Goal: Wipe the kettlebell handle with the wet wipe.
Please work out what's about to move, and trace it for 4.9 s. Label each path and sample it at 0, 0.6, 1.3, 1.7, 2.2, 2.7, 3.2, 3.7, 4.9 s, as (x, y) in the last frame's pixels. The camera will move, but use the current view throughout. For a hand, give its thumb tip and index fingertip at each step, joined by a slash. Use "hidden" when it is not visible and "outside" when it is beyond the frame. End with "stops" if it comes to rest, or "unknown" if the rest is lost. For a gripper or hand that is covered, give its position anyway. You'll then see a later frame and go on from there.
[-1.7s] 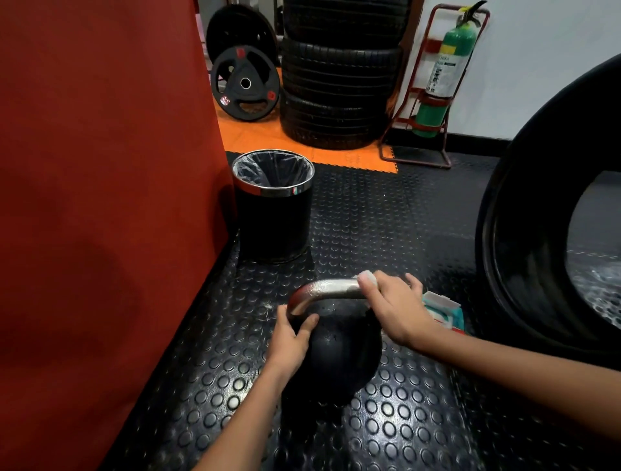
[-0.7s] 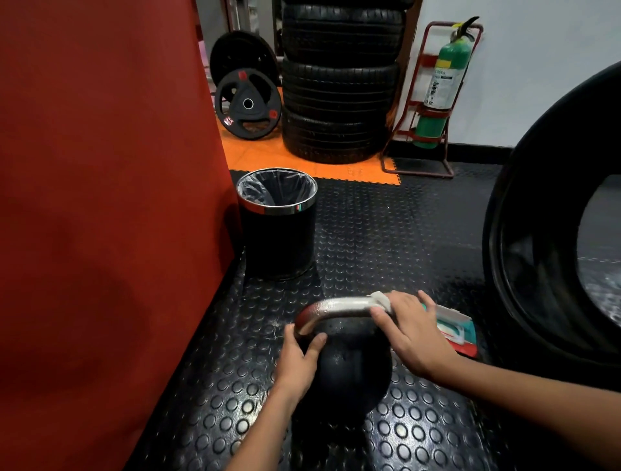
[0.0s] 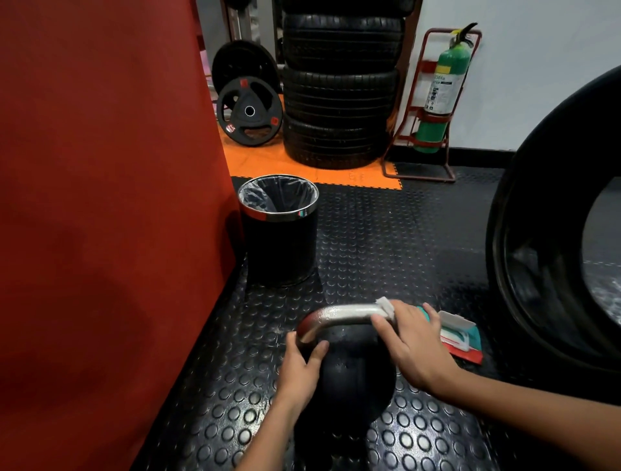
white wet wipe: (385, 307) (352, 314) (379, 312) (365, 311) (351, 311) (351, 317) (375, 317) (373, 317) (364, 307)
left hand: (328, 341)/(315, 333) (327, 343)/(313, 337) (328, 344)/(314, 335) (324, 335)/(313, 331) (325, 334)/(312, 325) (325, 332)/(311, 323) (324, 332)/(309, 325) (323, 331)/(309, 327) (321, 339)/(302, 338)
right hand: (376, 316)/(374, 307) (350, 337)/(348, 296) (374, 324)/(368, 303) (358, 321)/(358, 302) (344, 323)/(349, 299) (348, 347)/(351, 295) (368, 346)/(370, 306) (366, 339)/(368, 308) (361, 305)/(361, 309)

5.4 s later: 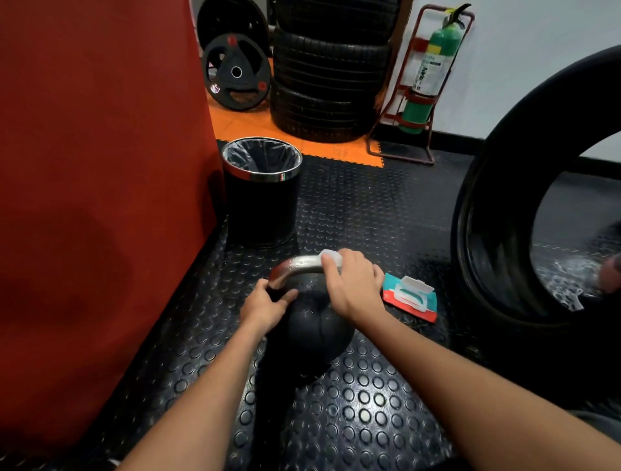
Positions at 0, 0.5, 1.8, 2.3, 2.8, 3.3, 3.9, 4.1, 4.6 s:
white wet wipe: (332, 257) (320, 263) (347, 261) (334, 259) (329, 261) (313, 263) (327, 258) stops
right hand: (327, 253)/(331, 260) (336, 250)/(326, 265) (363, 258)/(355, 276) (349, 255)/(339, 271) (342, 255)/(333, 267) (327, 259)/(319, 264) (338, 253)/(326, 258) stops

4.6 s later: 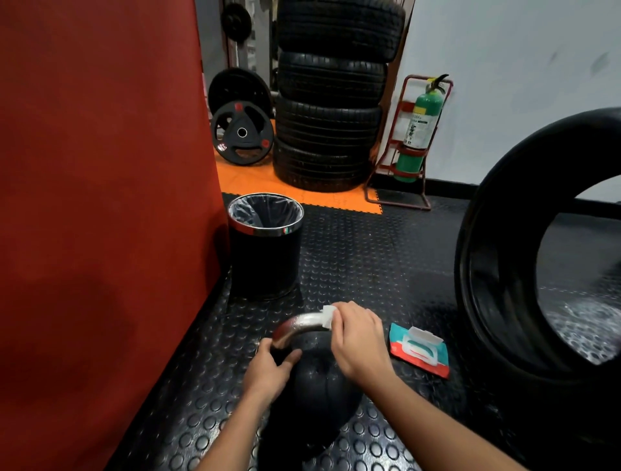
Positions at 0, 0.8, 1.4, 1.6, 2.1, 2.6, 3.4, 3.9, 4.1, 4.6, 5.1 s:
white wet wipe: (328, 316) (335, 316) (321, 322) (337, 318) (327, 317) (325, 316) (322, 319) (290, 323) (313, 320) stops
left hand: (299, 347)/(282, 349) (299, 348)/(281, 348) (298, 349)/(280, 348) (297, 349)/(280, 348) (297, 349)/(281, 350) (297, 349)/(281, 350) (297, 349)/(280, 351) (293, 361)/(284, 347) (293, 360)/(286, 349) (298, 353)/(285, 347) (295, 354)/(283, 348)
right hand: (338, 310)/(327, 318) (348, 311)/(341, 327) (333, 319)/(325, 317) (353, 313)/(347, 332) (342, 310)/(333, 328) (337, 307)/(335, 316) (334, 319)/(329, 310) (293, 334)/(297, 311) (322, 328)/(323, 310) stops

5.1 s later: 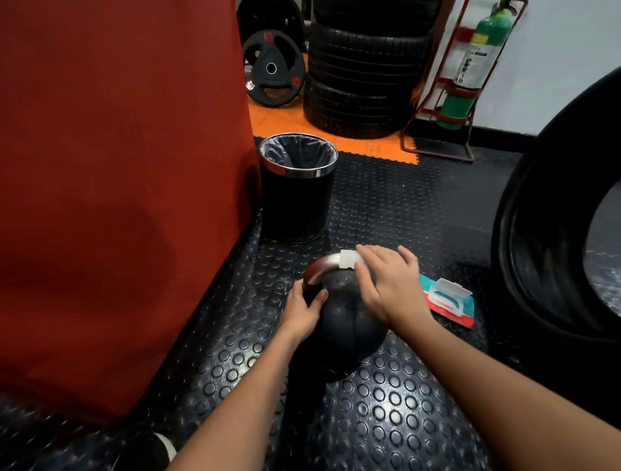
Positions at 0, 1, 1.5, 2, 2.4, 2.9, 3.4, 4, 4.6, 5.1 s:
white wet wipe: (349, 258) (316, 264) (319, 264) (319, 266) (317, 265) (328, 257) (322, 262) (307, 269) (307, 273) (318, 264)
left hand: (325, 291)/(314, 285) (328, 290)/(314, 286) (336, 295)/(315, 284) (333, 283)/(313, 277) (349, 300)/(315, 279) (343, 291)/(309, 280) stops
right hand: (359, 264)/(358, 249) (321, 277)/(319, 257) (318, 260)/(327, 263) (323, 255)/(324, 267) (319, 258)/(326, 260) (333, 252)/(344, 261) (335, 266)/(328, 262) (308, 266)/(315, 270) (308, 265)/(305, 264) (316, 267)/(311, 257)

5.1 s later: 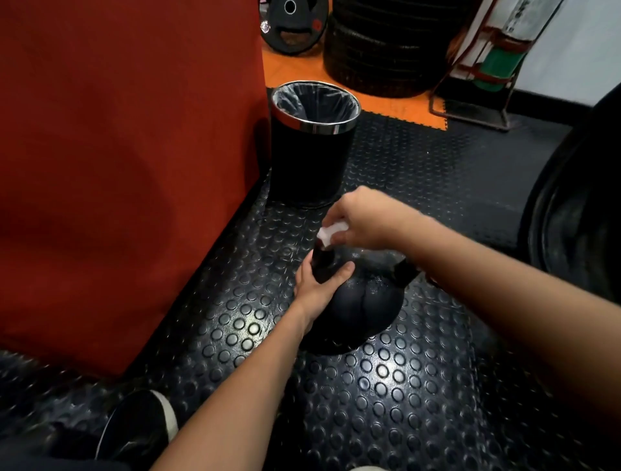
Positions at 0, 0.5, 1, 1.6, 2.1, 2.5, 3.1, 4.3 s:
white wet wipe: (330, 232) (334, 229) (326, 232) (319, 239) (328, 232) (329, 231) (321, 230) (348, 227)
right hand: (328, 236)/(322, 224) (331, 235)/(328, 222) (323, 235)/(326, 226) (319, 237)/(319, 230) (325, 233)/(334, 228) (324, 239)/(335, 229) (324, 227)/(325, 229) (347, 246)/(361, 232)

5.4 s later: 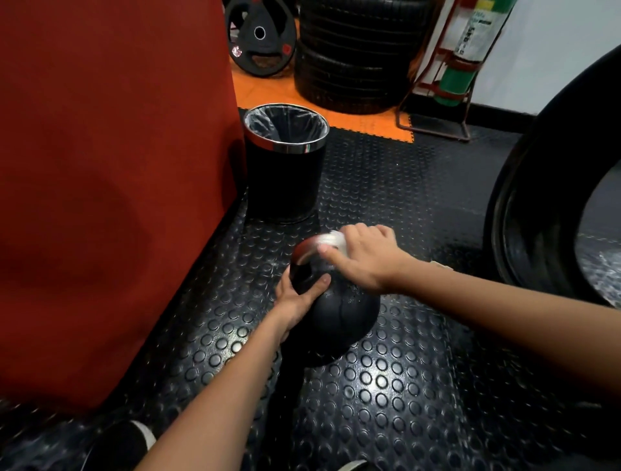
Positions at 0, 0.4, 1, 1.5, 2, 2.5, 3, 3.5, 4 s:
white wet wipe: (337, 242) (359, 244) (367, 242) (367, 240) (348, 243) (340, 243) (341, 242) (359, 243) (357, 243)
right hand: (322, 248)/(341, 239) (353, 271)/(355, 234) (353, 254)/(365, 252) (351, 245)/(365, 252) (340, 267)/(347, 235) (330, 263)/(338, 232) (333, 259)/(340, 235) (339, 252)/(357, 247) (345, 262)/(353, 243)

